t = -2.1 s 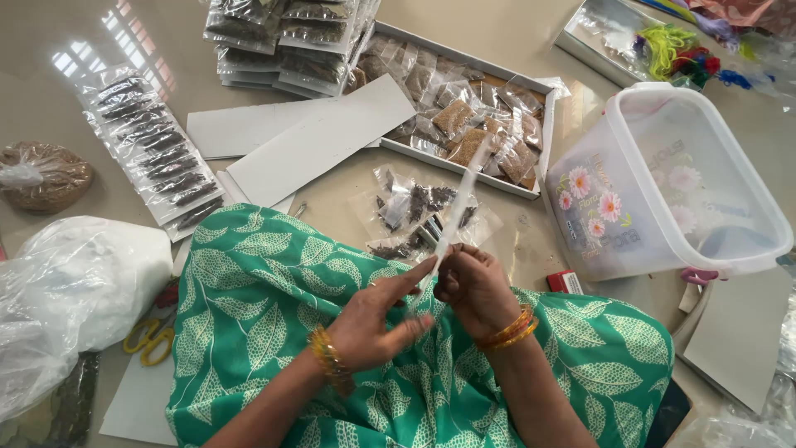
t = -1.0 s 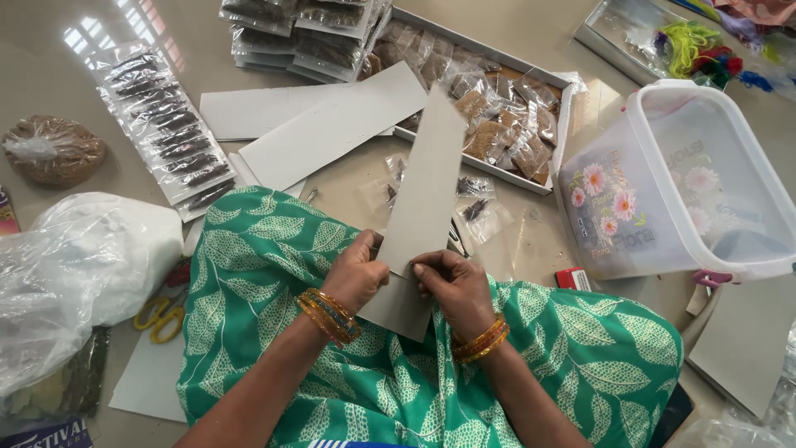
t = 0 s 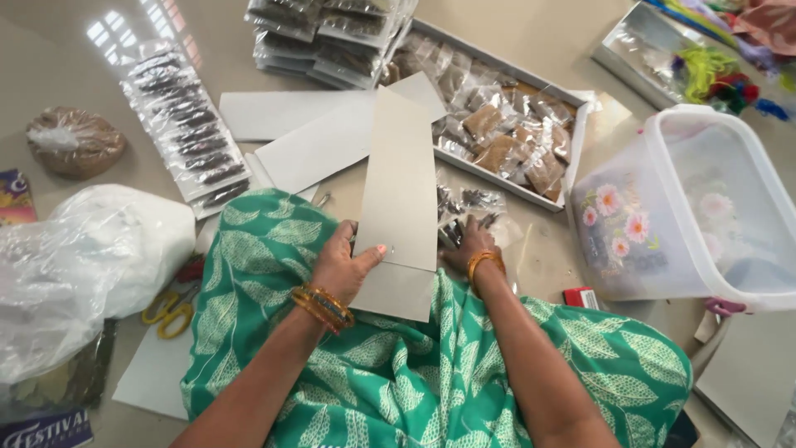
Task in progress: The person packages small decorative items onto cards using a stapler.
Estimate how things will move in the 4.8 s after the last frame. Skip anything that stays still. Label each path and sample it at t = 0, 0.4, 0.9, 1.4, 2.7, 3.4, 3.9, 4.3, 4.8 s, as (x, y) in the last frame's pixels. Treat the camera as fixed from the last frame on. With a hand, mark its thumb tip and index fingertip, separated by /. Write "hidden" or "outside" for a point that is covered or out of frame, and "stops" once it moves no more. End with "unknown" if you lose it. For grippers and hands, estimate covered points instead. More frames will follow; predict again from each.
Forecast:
long white and grey card strip: (399, 205) (392, 217) (390, 221) (417, 185) (421, 203) (414, 217) (401, 207) (404, 202) (406, 214)
metal stapler: (453, 233) (458, 224) (417, 257) (411, 263) (403, 270) (401, 270) (403, 268) (402, 269) (399, 274)
left hand: (384, 246)/(377, 229) (378, 249)/(370, 237) (379, 254)/(373, 236) (388, 250)/(382, 240) (388, 256)/(387, 244) (389, 259)/(383, 254) stops
right hand: (440, 252)/(469, 222) (464, 244)/(484, 213) (431, 284)/(440, 254) (418, 284)/(431, 263) (420, 286)/(425, 266) (418, 290)/(423, 272) (414, 289)/(425, 275) (413, 289)/(425, 276) (427, 286)/(425, 267)

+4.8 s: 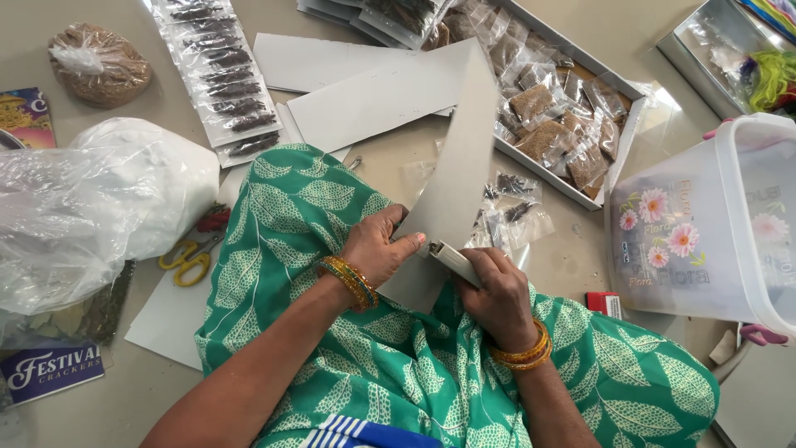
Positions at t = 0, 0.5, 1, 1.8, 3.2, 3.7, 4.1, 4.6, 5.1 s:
long white and grey card strip: (448, 193) (452, 200) (444, 215) (446, 186) (473, 152) (471, 153) (474, 149) stops
metal stapler: (455, 264) (456, 267) (462, 261) (518, 221) (446, 163) (449, 166) (456, 157) (440, 167) (445, 169)
left hand: (421, 237)/(413, 232) (420, 244)/(422, 231) (423, 245)/(425, 233) (433, 187)/(432, 175) (409, 198)/(402, 191) (411, 199)/(401, 193) (407, 194)/(401, 188) (409, 190)/(404, 189) (408, 198)/(400, 191)
right hand: (458, 272)/(461, 254) (447, 277)/(455, 260) (447, 277)/(463, 267) (503, 225)/(501, 216) (435, 184)/(458, 173) (432, 190)/(448, 175) (437, 182)/(454, 170) (428, 187)/(444, 176) (426, 191)/(442, 180)

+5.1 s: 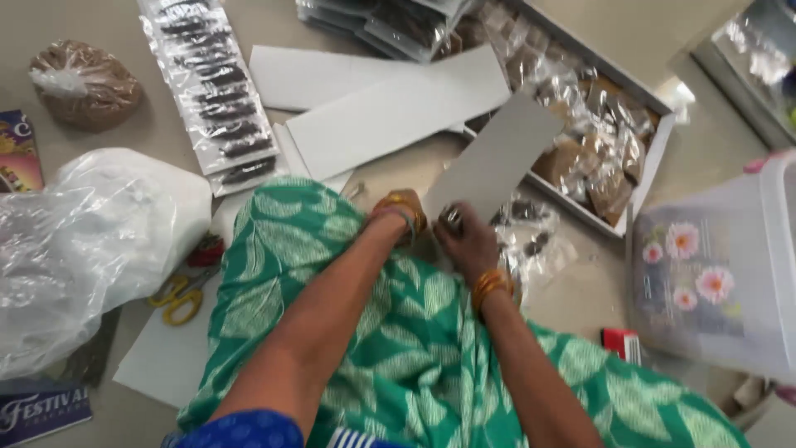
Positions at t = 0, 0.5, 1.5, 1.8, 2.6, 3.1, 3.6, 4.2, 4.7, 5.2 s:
long white and grey card strip: (485, 172) (484, 168) (352, 306) (363, 317) (429, 447) (429, 447) (394, 347) (350, 312) (396, 282) (396, 292)
metal stapler: (451, 220) (661, 318) outside outside outside stops
small clear packet of cloves: hidden hidden (668, 361) (668, 361) (668, 361) (668, 361) (668, 361) (602, 297) (351, 388) (298, 396)
left hand: (415, 226)/(406, 218) (431, 211)/(421, 197) (291, 381)/(303, 356) (316, 410)/(323, 376) unknown
right hand: (433, 226)/(449, 214) (639, 289)/(662, 266) outside outside/(699, 446) (775, 219)/(775, 188) outside/(764, 126) (560, 263)/(569, 261) (547, 251)/(558, 251) (382, 282)/(383, 276) (338, 305)/(347, 304)

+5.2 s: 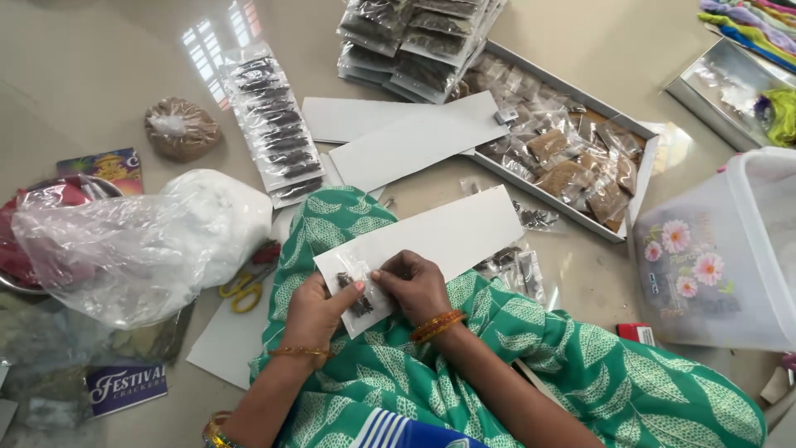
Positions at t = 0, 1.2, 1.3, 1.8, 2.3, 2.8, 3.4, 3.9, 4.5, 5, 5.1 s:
long white and grey card strip: (423, 251) (439, 242) (439, 242) (439, 242) (436, 249) (432, 251) (457, 229) (487, 230) (499, 234) (483, 256) (490, 263)
metal stapler: (527, 376) (527, 376) (527, 376) (527, 376) (527, 376) (527, 376) (514, 372) (534, 308) (489, 340) (478, 343) (476, 329)
small clear packet of cloves: (356, 291) (402, 259) (403, 268) (410, 271) (414, 277) (397, 283) (380, 279) (408, 280) (424, 279) (430, 289) (435, 294)
left hand: (360, 285)/(357, 274) (400, 268)/(400, 272) (380, 256)/(381, 273) (404, 268)/(399, 270) (388, 285)/(394, 281) (396, 286)/(396, 282) (378, 282)/(380, 270) (407, 279)/(411, 270) (419, 278)/(421, 268) (426, 288)/(429, 275) (429, 293)/(432, 280)
right hand: (375, 274)/(381, 276) (421, 281)/(423, 280) (420, 286)/(423, 285) (427, 272)/(425, 272) (421, 272)/(423, 271) (448, 271)/(461, 264) (491, 381)/(513, 328) (510, 316)/(533, 283) (475, 320)/(456, 316) (466, 323)/(447, 324) (465, 303)/(449, 299)

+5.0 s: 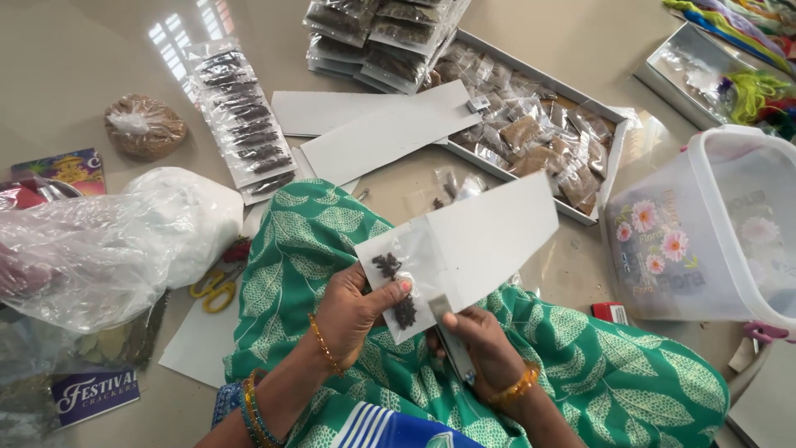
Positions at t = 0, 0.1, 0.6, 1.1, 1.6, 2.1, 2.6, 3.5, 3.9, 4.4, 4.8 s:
long white and grey card strip: (458, 251) (465, 258) (496, 236) (501, 177) (321, 242) (340, 263) (350, 252) (354, 252) (354, 250) (352, 259) (374, 260)
metal stapler: (451, 337) (447, 324) (434, 322) (415, 312) (501, 200) (500, 217) (485, 210) (363, 254) (360, 254) (391, 342) (371, 306)
small clear packet of cloves: (400, 285) (404, 290) (389, 298) (362, 276) (236, 316) (255, 318) (267, 306) (277, 300) (279, 298) (282, 301) (306, 311)
small clear packet of cloves: hidden hidden hidden hidden hidden hidden hidden (304, 282) (304, 279) (305, 276) (328, 285)
left hand: (404, 285)/(407, 273) (407, 291)/(410, 278) (410, 281)/(412, 274) (383, 257)/(380, 244) (251, 289)/(247, 279) (277, 297)/(279, 284) (288, 285)/(288, 273) (305, 277)/(304, 267) (304, 275)/(303, 266) (306, 275)/(307, 263) (335, 287)/(331, 270)
right hand: (445, 319)/(428, 321) (444, 299)/(429, 296) (430, 298)/(422, 287) (390, 271)/(386, 260) (477, 203)/(489, 212) (478, 228)/(495, 223) (474, 219)/(501, 215) (341, 274)/(353, 260) (338, 271)/(352, 260) (379, 333)/(377, 333) (368, 288)/(360, 290)

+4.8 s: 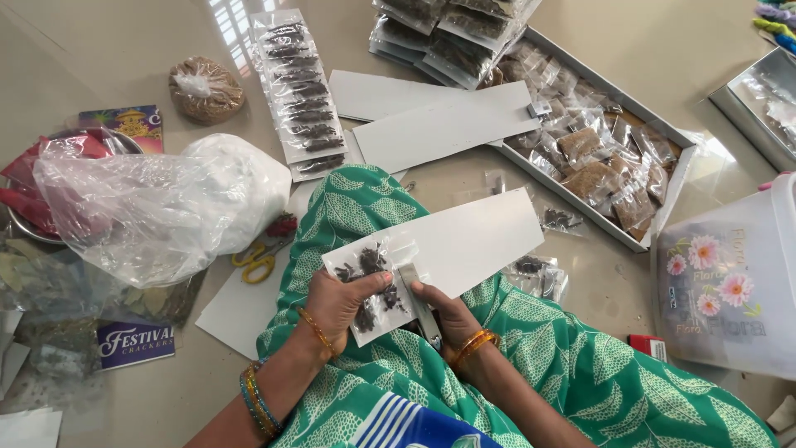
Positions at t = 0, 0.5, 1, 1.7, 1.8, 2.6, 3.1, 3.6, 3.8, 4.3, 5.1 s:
long white and grey card strip: (434, 258) (471, 226) (463, 224) (434, 211) (434, 215) (417, 236) (411, 241) (427, 229) (422, 230) (428, 216) (448, 210)
metal stapler: (419, 302) (416, 309) (422, 330) (568, 222) (557, 226) (560, 210) (435, 245) (473, 335) (454, 343) (457, 307) (436, 297)
small clear packet of cloves: (356, 299) (354, 308) (356, 329) (346, 312) (349, 313) (350, 311) (348, 313) (349, 312) (351, 317) (352, 312) (355, 322)
small clear packet of cloves: (381, 276) (378, 291) (374, 314) (359, 290) (362, 291) (366, 286) (368, 291) (368, 288) (369, 291) (368, 286) (371, 298)
small clear packet of cloves: hidden hidden hidden (525, 234) (525, 234) (488, 217) (394, 281) (397, 276) (398, 280) (396, 271) (400, 289)
left hand: (388, 279)/(384, 260) (392, 257)/(368, 201) (397, 301)/(390, 282) (382, 263)/(387, 246) (387, 267)/(394, 248) (392, 243)/(390, 245) (392, 264)/(396, 256) (390, 257)/(397, 249) (391, 259)/(397, 252) (391, 253)/(397, 243) (398, 265)/(402, 249)
right hand: (417, 284)/(405, 282) (407, 289)/(404, 277) (402, 311)/(399, 289) (532, 228)/(532, 231) (530, 229)/(540, 237) (505, 220)/(522, 210) (411, 272)/(429, 248) (463, 310)/(449, 303) (433, 349)/(436, 312) (445, 290)/(436, 295) (418, 274)/(417, 258)

